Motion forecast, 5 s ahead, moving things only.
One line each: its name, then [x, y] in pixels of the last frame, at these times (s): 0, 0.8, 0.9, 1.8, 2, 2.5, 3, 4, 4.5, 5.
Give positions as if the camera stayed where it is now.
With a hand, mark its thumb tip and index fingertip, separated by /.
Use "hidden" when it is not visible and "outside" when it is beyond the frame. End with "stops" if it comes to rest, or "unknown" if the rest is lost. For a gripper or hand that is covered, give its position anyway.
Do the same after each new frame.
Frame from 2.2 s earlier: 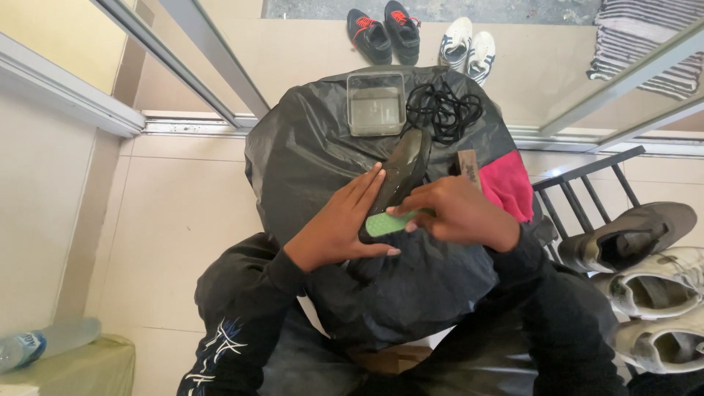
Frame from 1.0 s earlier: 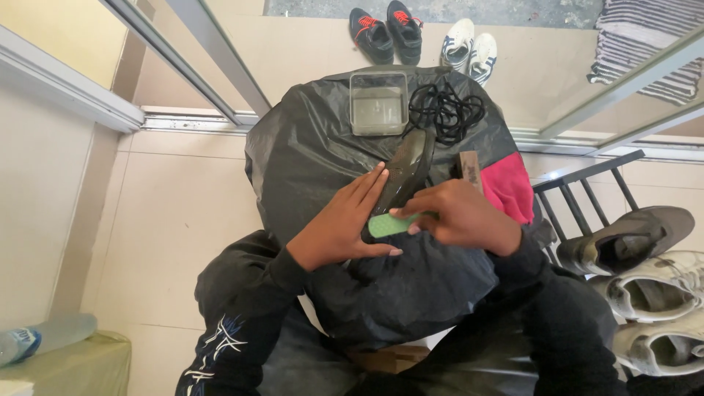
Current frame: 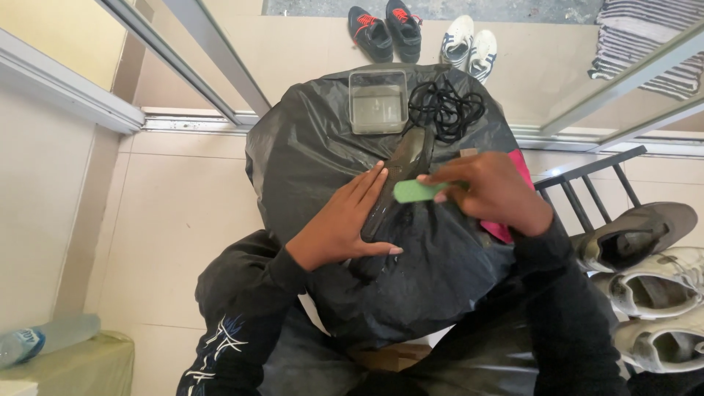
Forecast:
green scrubbing brush: [433, 190] [439, 190] [428, 202] [408, 223] [443, 166] [431, 181] [423, 194] [437, 159] [430, 181] [440, 160]
left hand: [399, 256]/[388, 171] [380, 203]/[389, 170] [379, 201]/[389, 170] [379, 197]/[388, 168] stops
right hand: [432, 201]/[428, 187] [441, 200]/[435, 187] [427, 213]/[422, 201] [405, 234]/[400, 221] [446, 175]/[441, 163] [434, 187]/[425, 176] [419, 203]/[414, 187] [419, 169]/[424, 145] [412, 194]/[412, 169] [421, 168]/[426, 153]

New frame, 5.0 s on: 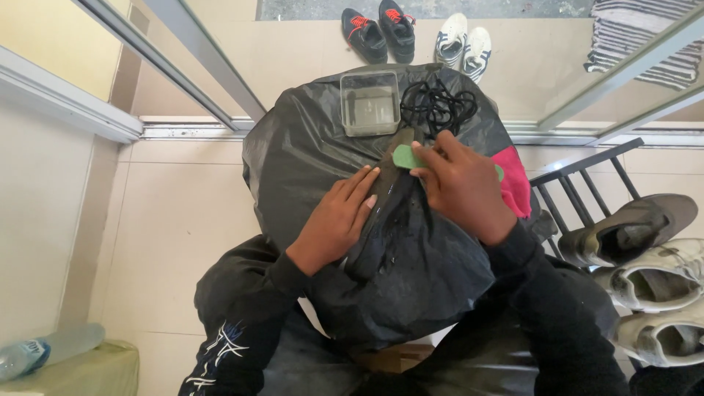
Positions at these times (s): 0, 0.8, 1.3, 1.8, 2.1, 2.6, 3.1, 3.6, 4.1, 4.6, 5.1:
green scrubbing brush: [432, 162] [435, 166] [430, 179] [424, 186] [425, 187] [437, 163] [428, 183] [432, 171] [430, 177] [428, 177] [434, 168]
right hand: [413, 170]/[418, 155] [415, 175]/[419, 164] [411, 186]/[414, 177] [405, 199]/[414, 194] [405, 200]/[407, 187] [419, 168]/[424, 162] [410, 196]/[410, 183] [412, 179]/[414, 168] [409, 189]/[412, 175] [416, 182]/[410, 177] [416, 174]/[417, 165]

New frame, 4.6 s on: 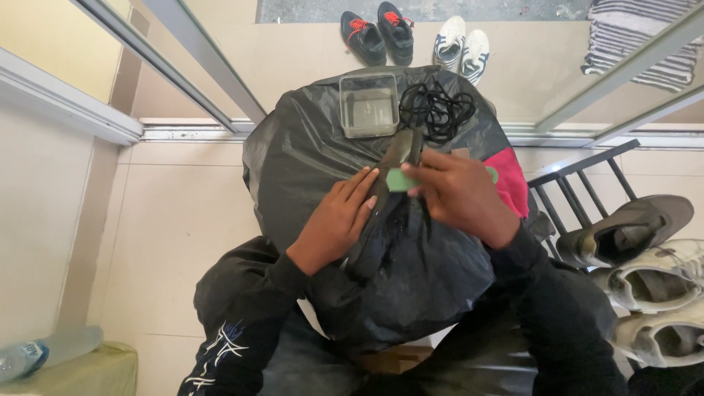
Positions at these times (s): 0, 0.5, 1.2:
right hand: [414, 183]/[409, 178] [414, 175]/[416, 166] [412, 174]/[415, 163]

